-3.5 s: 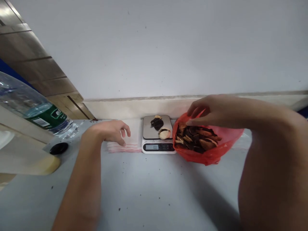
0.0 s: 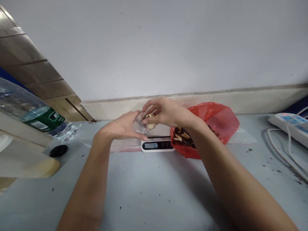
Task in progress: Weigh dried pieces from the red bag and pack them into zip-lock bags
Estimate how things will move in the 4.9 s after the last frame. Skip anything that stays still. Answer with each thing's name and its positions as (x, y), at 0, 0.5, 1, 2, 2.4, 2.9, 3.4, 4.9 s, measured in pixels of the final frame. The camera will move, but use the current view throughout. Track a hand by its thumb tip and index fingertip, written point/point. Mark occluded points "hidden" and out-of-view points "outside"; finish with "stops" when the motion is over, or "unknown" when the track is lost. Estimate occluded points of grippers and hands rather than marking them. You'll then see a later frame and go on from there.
clear zip-lock bag: (135, 129) (128, 126) (132, 128) (155, 117) (150, 119) (151, 125) (109, 111) hidden
bunch of dried brown and cream pieces: (150, 121) (121, 136) (119, 139) (156, 130) (151, 130) (150, 134) (116, 122) hidden
left hand: (151, 138)/(145, 123) (143, 127)/(134, 106) (141, 137)/(141, 120) (151, 107)/(146, 102) (146, 100)/(141, 106) (148, 106)/(142, 112) (96, 85)/(90, 93) (181, 130)/(177, 134)
right hand: (144, 123)/(140, 116) (149, 118)/(146, 110) (161, 121)/(153, 123) (154, 106)/(167, 104) (156, 110)/(159, 103) (141, 109)/(157, 113) (182, 99)/(189, 103) (197, 133)/(190, 129)

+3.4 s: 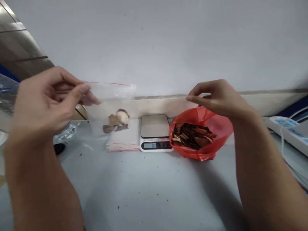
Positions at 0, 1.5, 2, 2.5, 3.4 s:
left hand: (99, 82)/(92, 90) (180, 130)/(177, 134) (175, 130)/(175, 133) (172, 129)/(172, 131) (165, 129)/(166, 130)
right hand: (182, 100)/(189, 104) (195, 134)/(189, 130) unknown

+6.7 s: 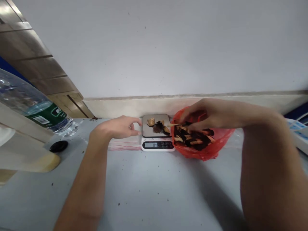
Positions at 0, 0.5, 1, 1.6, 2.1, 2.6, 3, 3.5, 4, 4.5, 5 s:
clear zip-lock bag: (125, 141) (125, 141) (127, 132) (135, 118) (134, 127) (137, 128) (137, 126) (127, 121) (134, 127) (136, 122) (143, 118)
bunch of dried brown and tan pieces: (158, 126) (158, 126) (158, 126) (158, 126) (156, 124) (158, 121) (150, 117) (122, 129) (122, 138) (134, 131) (139, 130)
left hand: (140, 133)/(140, 129) (121, 140)/(130, 137) (135, 114)/(133, 107) (145, 130)/(141, 103) (139, 137)/(140, 117) (143, 139)/(143, 120) (156, 135)/(149, 117) (141, 122)/(133, 106) (145, 132)/(140, 116) (155, 124)/(149, 105) (155, 117)/(151, 101)
right hand: (187, 127)/(180, 130) (166, 119)/(163, 118) (141, 118)/(136, 121) (151, 112)/(155, 108) (161, 129)/(154, 128) (161, 123)/(158, 124) (149, 123)/(144, 119) (152, 124)/(148, 114) (164, 124)/(153, 122) (145, 111)/(137, 106) (154, 108)/(151, 105)

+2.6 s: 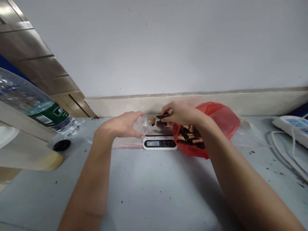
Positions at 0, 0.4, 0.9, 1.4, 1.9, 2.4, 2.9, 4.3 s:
clear zip-lock bag: (139, 127) (139, 124) (129, 120) (135, 125) (138, 121) (145, 117) (151, 109) (156, 112)
bunch of dried brown and tan pieces: (160, 119) (152, 115) (124, 128) (124, 136) (136, 129) (141, 128) (144, 120) (158, 126)
left hand: (145, 138)/(145, 119) (158, 133)/(151, 115) (143, 121)/(134, 104) (147, 131)/(142, 115) (157, 122)/(151, 104) (157, 115)/(152, 100) (151, 94)/(146, 93) (156, 93)/(149, 97)
right hand: (163, 121)/(160, 122) (151, 121)/(146, 117) (154, 122)/(150, 113) (166, 122)/(155, 121) (147, 109)/(139, 104) (156, 106)/(153, 103) (158, 115)/(173, 110) (158, 112)/(163, 106)

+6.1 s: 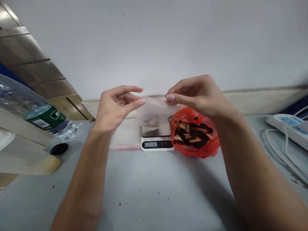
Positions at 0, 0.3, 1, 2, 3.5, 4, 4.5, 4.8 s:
bunch of dried brown and tan pieces: (152, 123) (153, 122) (153, 120) (148, 132) hidden hidden hidden hidden
bunch of dark curled dried pieces: hidden hidden hidden hidden hidden (198, 121) (186, 107) (156, 114)
left hand: (149, 101)/(142, 93) (159, 107)/(152, 97) (156, 103)/(150, 108) (150, 97)/(149, 101) (179, 132)/(174, 125) (183, 130)/(178, 117) (157, 126)/(152, 117) (141, 128)/(136, 121)
right hand: (162, 101)/(167, 103) (155, 108)/(161, 112) (155, 106)/(159, 110) (178, 107)/(185, 102) (191, 136)/(175, 126) (193, 126)/(188, 126) (177, 119)/(177, 120) (152, 124)/(152, 124)

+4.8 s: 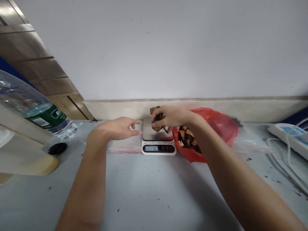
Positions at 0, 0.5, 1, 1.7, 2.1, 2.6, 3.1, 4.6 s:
clear zip-lock bag: (125, 142) (125, 142) (125, 142) (136, 123) (141, 119) (132, 125) (141, 130) (141, 122)
bunch of dark curled dried pieces: (158, 118) (156, 130) (156, 130) (156, 130) (156, 130) (154, 129) (161, 122) (136, 124)
left hand: (143, 131)/(138, 123) (142, 133)/(141, 126) (123, 143)/(132, 141) (143, 111)/(140, 99) (152, 132)/(147, 102) (140, 133)/(136, 112) (148, 141)/(147, 120) (152, 129)/(147, 105)
right hand: (154, 128)/(154, 128) (165, 129)/(151, 126) (168, 120)/(165, 122) (152, 119)/(152, 123) (151, 109)/(155, 109) (154, 138)/(144, 127) (164, 128)/(157, 127) (152, 114)/(149, 110)

